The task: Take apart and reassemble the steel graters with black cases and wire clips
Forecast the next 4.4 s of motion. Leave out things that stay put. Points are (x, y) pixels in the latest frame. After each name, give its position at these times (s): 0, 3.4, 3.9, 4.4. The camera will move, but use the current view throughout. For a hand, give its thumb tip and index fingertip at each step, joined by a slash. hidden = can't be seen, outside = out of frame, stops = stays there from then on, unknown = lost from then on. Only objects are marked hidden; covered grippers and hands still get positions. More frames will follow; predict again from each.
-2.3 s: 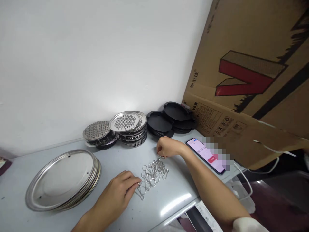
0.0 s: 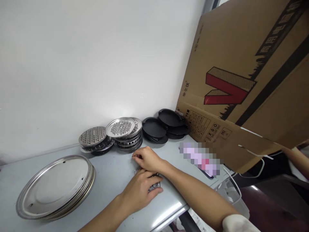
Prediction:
rimmed steel grater plate: (120, 128) (121, 128) (129, 125) (128, 127)
left hand: (162, 191)/(165, 181) (115, 137)/(118, 142) (122, 137)/(128, 134) (43, 163)/(47, 159)

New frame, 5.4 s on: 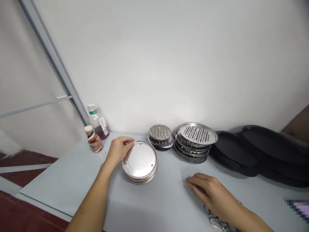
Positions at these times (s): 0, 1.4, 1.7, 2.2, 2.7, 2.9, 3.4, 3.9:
round steel base plate: (140, 159) (180, 210) (180, 206) (182, 201) (185, 204) stops
pile of wire clips: (220, 218) (220, 218) (226, 206) (230, 206) (235, 204) stops
left hand: (134, 142)/(134, 140) (178, 179)/(182, 182) (175, 175)/(182, 177) (175, 172)/(184, 172) (184, 179)/(181, 174) (187, 190)/(180, 172) (186, 197)/(186, 175) (178, 188)/(184, 170)
right hand: (190, 182)/(186, 186) (210, 181)/(206, 183) (224, 230)/(215, 186) (213, 204)/(204, 180) (204, 185)/(196, 176) (187, 198)/(179, 186) (184, 205)/(190, 205) (184, 199)/(183, 198)

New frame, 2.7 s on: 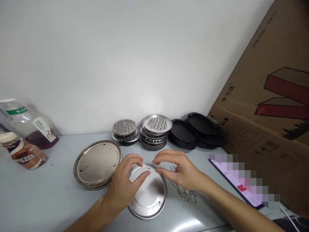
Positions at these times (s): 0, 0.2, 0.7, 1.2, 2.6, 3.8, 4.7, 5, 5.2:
left hand: (145, 170)/(142, 167) (147, 179)/(141, 165) (147, 186)/(147, 166) (141, 180)/(144, 162) (138, 179)/(145, 162) (138, 171)/(142, 155) (136, 172)/(144, 155) (137, 171)/(148, 157) (137, 171)/(150, 159)
right hand: (159, 171)/(153, 165) (145, 189)/(138, 180) (144, 195)/(148, 193) (144, 190)/(142, 189) (145, 190)/(141, 187) (151, 182)/(144, 180) (147, 183)/(140, 182) (146, 183)/(141, 183) (147, 183)/(144, 186)

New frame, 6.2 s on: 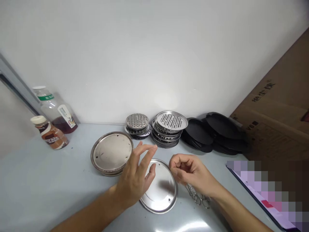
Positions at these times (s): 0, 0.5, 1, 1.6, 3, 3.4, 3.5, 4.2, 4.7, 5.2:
left hand: (150, 162)/(156, 149) (150, 167)/(158, 157) (149, 164)/(161, 155) (149, 163)/(160, 152) (146, 158)/(156, 153) (125, 136)/(117, 121) (121, 131)/(116, 115) (146, 129)/(138, 113) (146, 128)/(140, 110) (147, 125)/(143, 106)
right hand: (171, 169)/(173, 173) (156, 180)/(153, 176) (159, 177)/(151, 174) (160, 178)/(153, 175) (157, 177)/(160, 181) (139, 205)/(138, 208) (117, 231)/outside (166, 160)/(164, 163) (176, 158)/(167, 156) (172, 160)/(165, 159)

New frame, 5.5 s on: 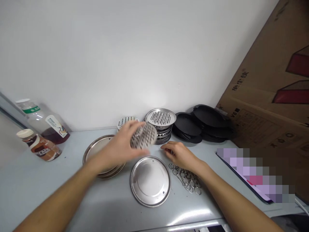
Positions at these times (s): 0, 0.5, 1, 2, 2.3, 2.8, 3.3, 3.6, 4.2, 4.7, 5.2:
perforated steel grater disc: (142, 137) (153, 181) (153, 181) (152, 181) (152, 181) (152, 182) (152, 181) (152, 182) stops
left hand: (147, 151)/(145, 124) (155, 212)/(154, 158) (158, 214)/(157, 160) (145, 206)/(152, 161) (145, 196)/(151, 165) (146, 193)/(152, 165) (144, 192)/(149, 161) (148, 201)/(152, 163) (148, 202)/(153, 169) (149, 203)/(154, 168) (148, 208)/(150, 159)
right hand: (165, 153)/(160, 152) (164, 160)/(159, 158) unknown

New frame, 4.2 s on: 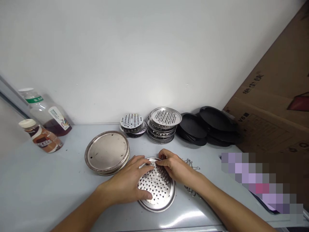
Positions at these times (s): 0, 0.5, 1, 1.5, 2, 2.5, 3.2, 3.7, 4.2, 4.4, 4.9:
left hand: (149, 201)/(156, 168) (150, 203)/(157, 167) (149, 208)/(154, 157) (144, 199)/(154, 165) (146, 179)/(154, 165) (150, 203)/(155, 164) (150, 207)/(156, 163) (150, 207)/(158, 161) (150, 204)/(159, 160) (150, 205)/(159, 163) (153, 198)/(158, 161)
right hand: (163, 164)/(157, 170) (164, 163)/(156, 167) (166, 155)/(159, 153) (164, 159)/(157, 159) (162, 161)/(156, 160) (162, 161)/(156, 161) (162, 160)/(159, 164) (163, 160)/(156, 161) (164, 160)/(158, 163) stops

